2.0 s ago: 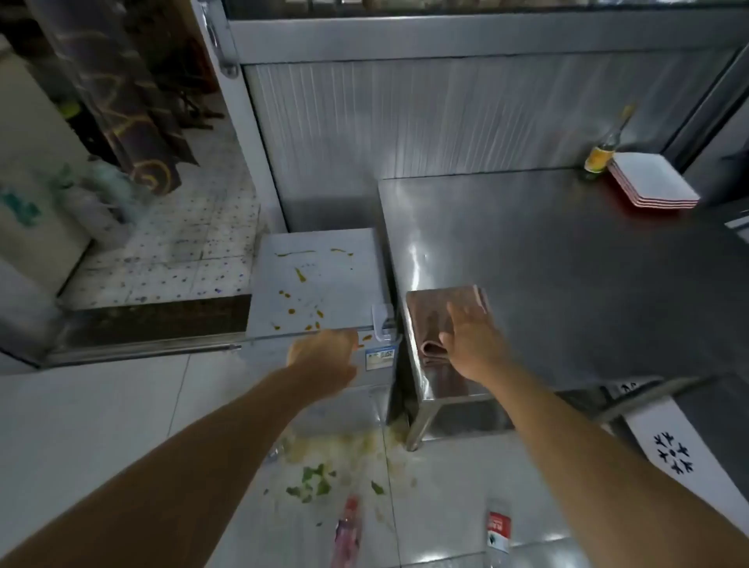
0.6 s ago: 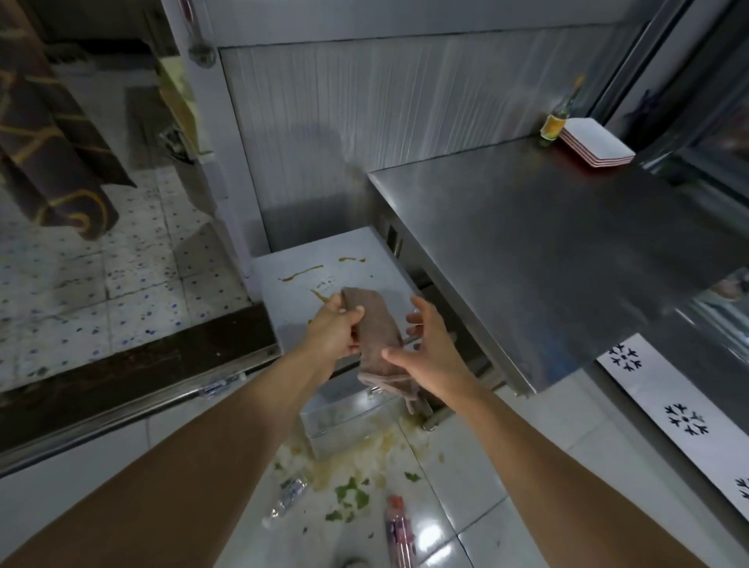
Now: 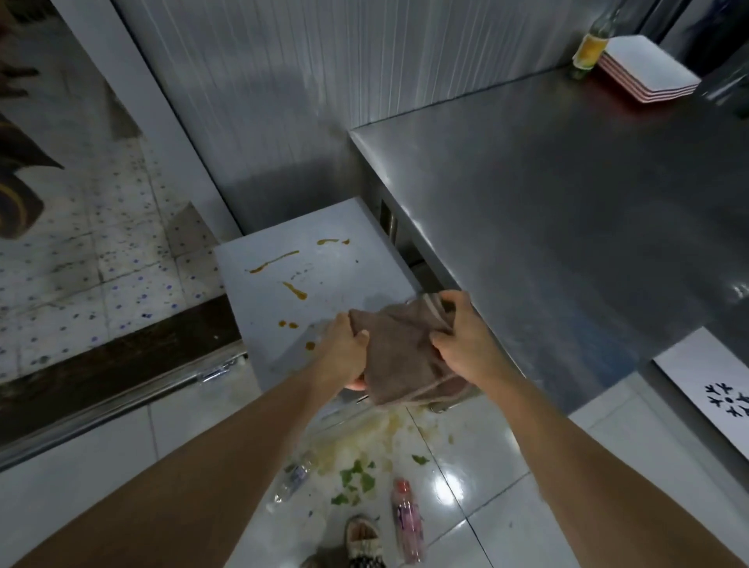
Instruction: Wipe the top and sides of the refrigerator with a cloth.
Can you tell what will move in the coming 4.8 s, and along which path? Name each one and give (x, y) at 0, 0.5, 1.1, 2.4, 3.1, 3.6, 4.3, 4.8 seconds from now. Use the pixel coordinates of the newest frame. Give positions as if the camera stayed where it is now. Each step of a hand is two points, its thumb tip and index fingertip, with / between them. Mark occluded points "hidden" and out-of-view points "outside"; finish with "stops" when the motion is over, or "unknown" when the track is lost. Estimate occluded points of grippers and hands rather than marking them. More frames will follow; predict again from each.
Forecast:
brown cleaning cloth: (405, 351) (406, 327) (349, 364) (288, 365) (354, 299) (376, 265) (323, 245) (323, 240)
left hand: (360, 327)/(357, 322) (347, 329)/(361, 302) (270, 354)/(285, 329) (213, 365)/(225, 333) (236, 333)/(253, 306) (246, 321)/(264, 299) (246, 328)/(258, 308) (249, 335)/(257, 307)
right hand: (430, 332)/(432, 301) (399, 317)/(395, 299) (332, 368)/(337, 337) (257, 376)/(265, 336) (326, 289)/(352, 263) (350, 253)/(372, 230) (299, 242)/(304, 215) (298, 237)/(296, 213)

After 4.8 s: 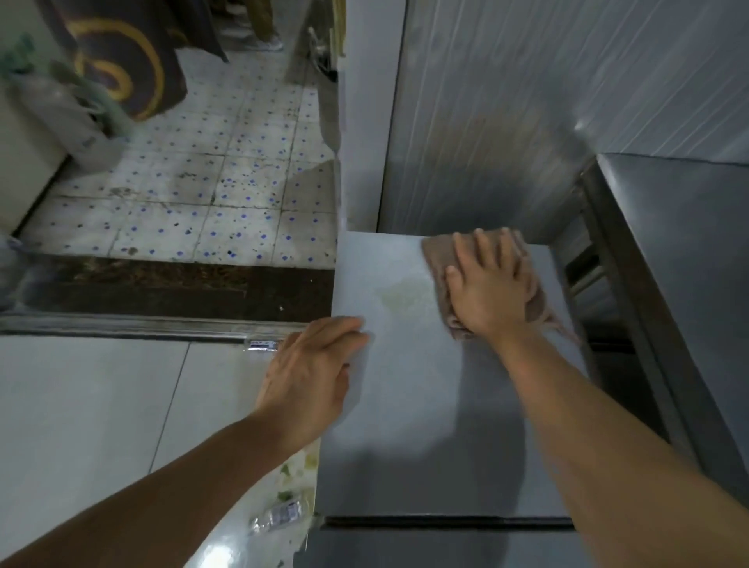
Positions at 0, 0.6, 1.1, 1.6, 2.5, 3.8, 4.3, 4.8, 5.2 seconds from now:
brown cleaning cloth: (482, 283) (413, 290) (367, 312) (523, 387) (486, 525) outside outside (532, 498) (560, 503)
left hand: (334, 375)/(363, 341) (295, 423)/(319, 391) (239, 428)/(263, 403) (319, 424)/(352, 380) (303, 492)/(339, 431) outside/(396, 458) (534, 550)/(496, 533) (453, 445)/(490, 400) (453, 389)/(489, 354)
right hand: (450, 265)/(462, 232) (372, 274)/(389, 237) (322, 313)/(324, 271) (488, 364)/(518, 323) (452, 506)/(484, 451) outside/(560, 534) outside (529, 525)/(525, 461) (520, 537)/(590, 457)

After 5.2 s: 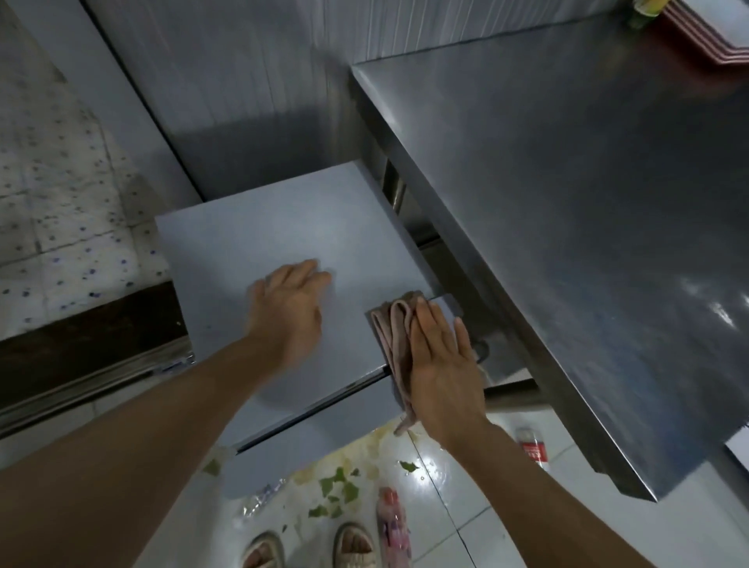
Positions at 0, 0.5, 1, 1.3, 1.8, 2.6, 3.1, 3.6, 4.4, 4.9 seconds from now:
brown cleaning cloth: (410, 345) (411, 310) (401, 311) (376, 240) (367, 256) (231, 221) (182, 238) (208, 338) (374, 242) (392, 273)
left hand: (310, 306)/(328, 267) (299, 270)/(306, 232) (292, 264)/(296, 227) (289, 255)/(288, 218) (256, 259)/(247, 221) (193, 302)/(193, 273) (125, 309)/(125, 274) (134, 303)/(134, 259) (238, 327)/(250, 296) (229, 361)/(233, 320)
right hand: (397, 383)/(414, 304) (399, 311)/(433, 269) (385, 336)/(407, 277) (343, 233)/(389, 203) (356, 254)/(370, 219) (218, 212)/(209, 188) (161, 227)/(154, 209) (204, 350)/(184, 333) (363, 241)/(371, 207) (374, 276)/(395, 238)

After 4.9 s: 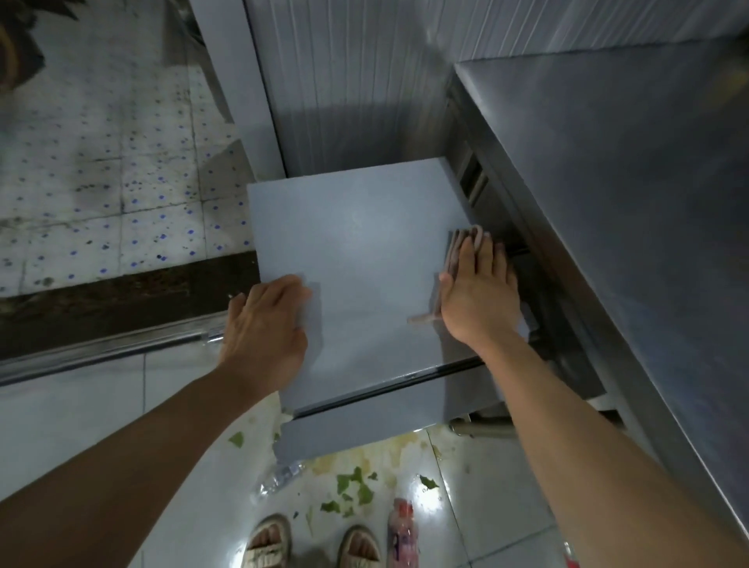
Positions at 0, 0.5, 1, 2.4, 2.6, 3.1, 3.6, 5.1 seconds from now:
brown cleaning cloth: (466, 272) (426, 302) (286, 304) (431, 398) (375, 412) (336, 420) (446, 398) (513, 379)
left hand: (296, 329)/(305, 291) (280, 373)/(281, 318) (221, 398)/(218, 340) (294, 468)/(293, 411) (278, 475)/(275, 419) (238, 496)/(228, 437) (300, 505)/(309, 441) (322, 461)/(321, 434)
right hand: (448, 272)/(474, 237) (417, 301)/(420, 260) (273, 309)/(270, 263) (432, 431)/(424, 368) (378, 440)/(365, 381) (347, 446)/(314, 399) (446, 430)/(436, 376) (493, 381)/(536, 374)

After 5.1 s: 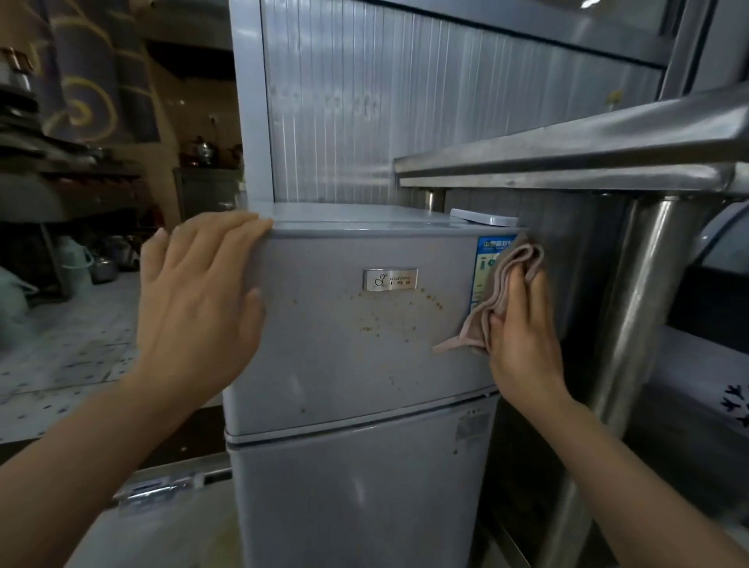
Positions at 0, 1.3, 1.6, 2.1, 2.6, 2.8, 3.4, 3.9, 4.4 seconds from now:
brown cleaning cloth: (503, 293) (374, 285) (219, 266) (251, 417) (339, 406) (378, 326) (499, 302) (490, 364) (383, 392)
left hand: (254, 295)/(261, 228) (176, 328)/(173, 234) (135, 332)/(116, 242) (150, 390)/(146, 301) (256, 370)/(213, 306) (262, 353)/(213, 312) (258, 357)/(217, 328) (255, 410)/(227, 386) (257, 412)/(234, 398)
right hand: (488, 321)/(517, 259) (357, 319)/(371, 253) (227, 302)/(201, 245) (290, 459)/(222, 415) (345, 436)/(333, 393) (373, 349)/(385, 296) (480, 311)/(522, 272) (474, 368)/(518, 339) (375, 408)/(390, 365)

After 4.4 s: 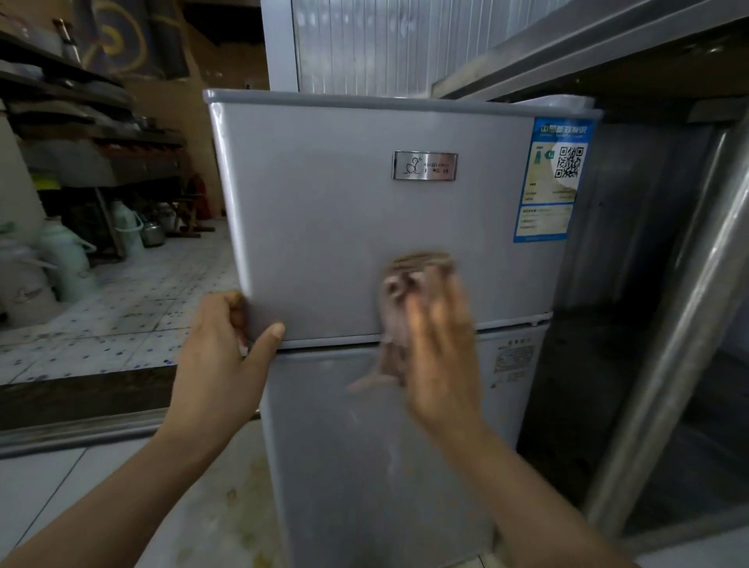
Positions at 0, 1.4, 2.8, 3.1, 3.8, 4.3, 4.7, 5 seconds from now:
brown cleaning cloth: (414, 310) (261, 320) (392, 354) (540, 335) (503, 358) (464, 368) (373, 434) (332, 412)
left hand: (278, 322)/(255, 307) (193, 402)/(166, 337) (286, 368)/(252, 348) (285, 371)/(255, 351) (273, 412)/(267, 408) (274, 412)/(267, 411) (271, 416)/(269, 410) (254, 429)/(264, 414)
right hand: (405, 328)/(422, 281) (266, 348)/(220, 305) (398, 359)/(399, 326) (525, 344)/(559, 311) (482, 368)/(522, 340) (443, 380)/(468, 345) (365, 465)/(345, 426) (315, 444)/(300, 403)

